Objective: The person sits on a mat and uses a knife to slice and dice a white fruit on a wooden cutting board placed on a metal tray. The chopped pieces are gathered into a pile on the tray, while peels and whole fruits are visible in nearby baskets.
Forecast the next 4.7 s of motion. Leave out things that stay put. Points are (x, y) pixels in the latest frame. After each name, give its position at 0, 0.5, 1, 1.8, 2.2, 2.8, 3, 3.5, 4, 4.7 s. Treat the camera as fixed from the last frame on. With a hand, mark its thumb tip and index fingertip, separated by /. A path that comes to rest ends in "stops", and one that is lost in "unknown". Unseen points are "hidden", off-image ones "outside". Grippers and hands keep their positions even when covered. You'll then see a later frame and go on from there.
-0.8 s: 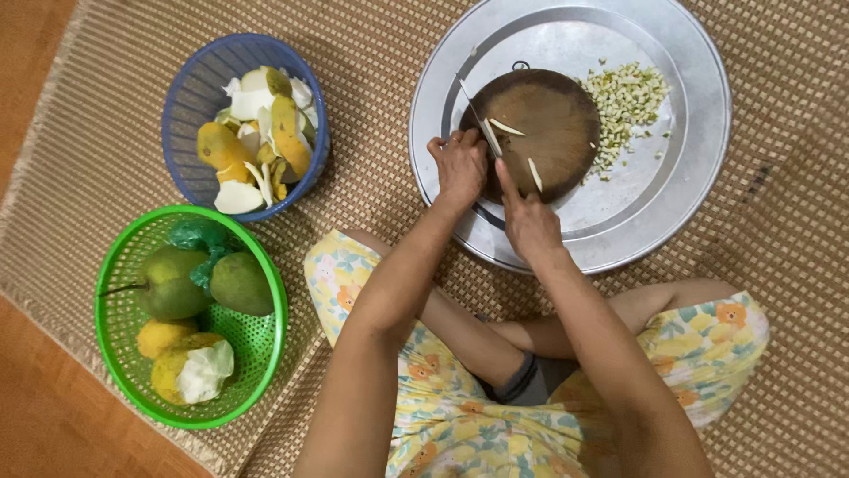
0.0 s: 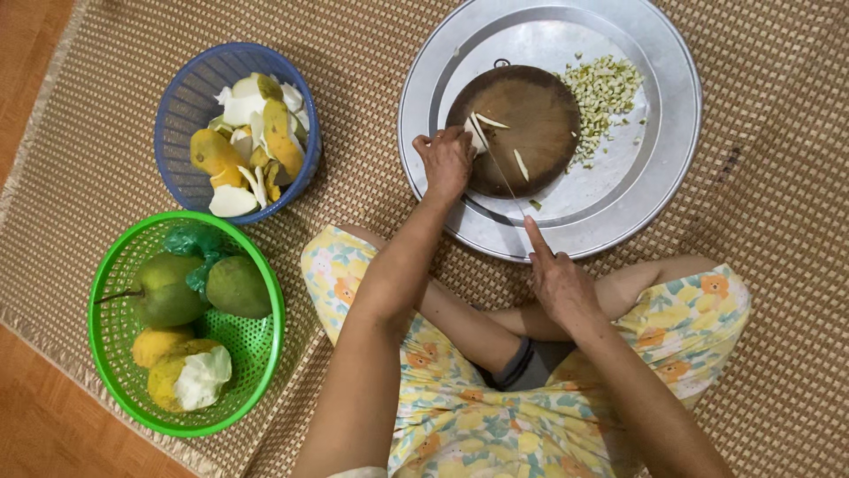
kitchen knife: (512, 194) (502, 188) (464, 125) (508, 194) (483, 167) (494, 179) (519, 200) (500, 188) (466, 135) (515, 197)
left hand: (472, 147)/(470, 136) (464, 147)/(467, 139) (459, 144)/(463, 140) (465, 155)/(463, 134) (459, 152)/(463, 149) (462, 151)/(464, 136) (470, 155)/(466, 131) (463, 158)/(464, 143) (465, 158)/(464, 152) (468, 158)/(464, 141)
right hand: (530, 259)/(532, 215) (515, 244)/(514, 202) (479, 179)/(476, 137) (522, 247)/(522, 205) (499, 223)/(497, 183) (509, 234)/(508, 193) (532, 251)/(532, 210) (517, 246)/(514, 204) (485, 195)/(479, 155) (526, 255)/(526, 212)

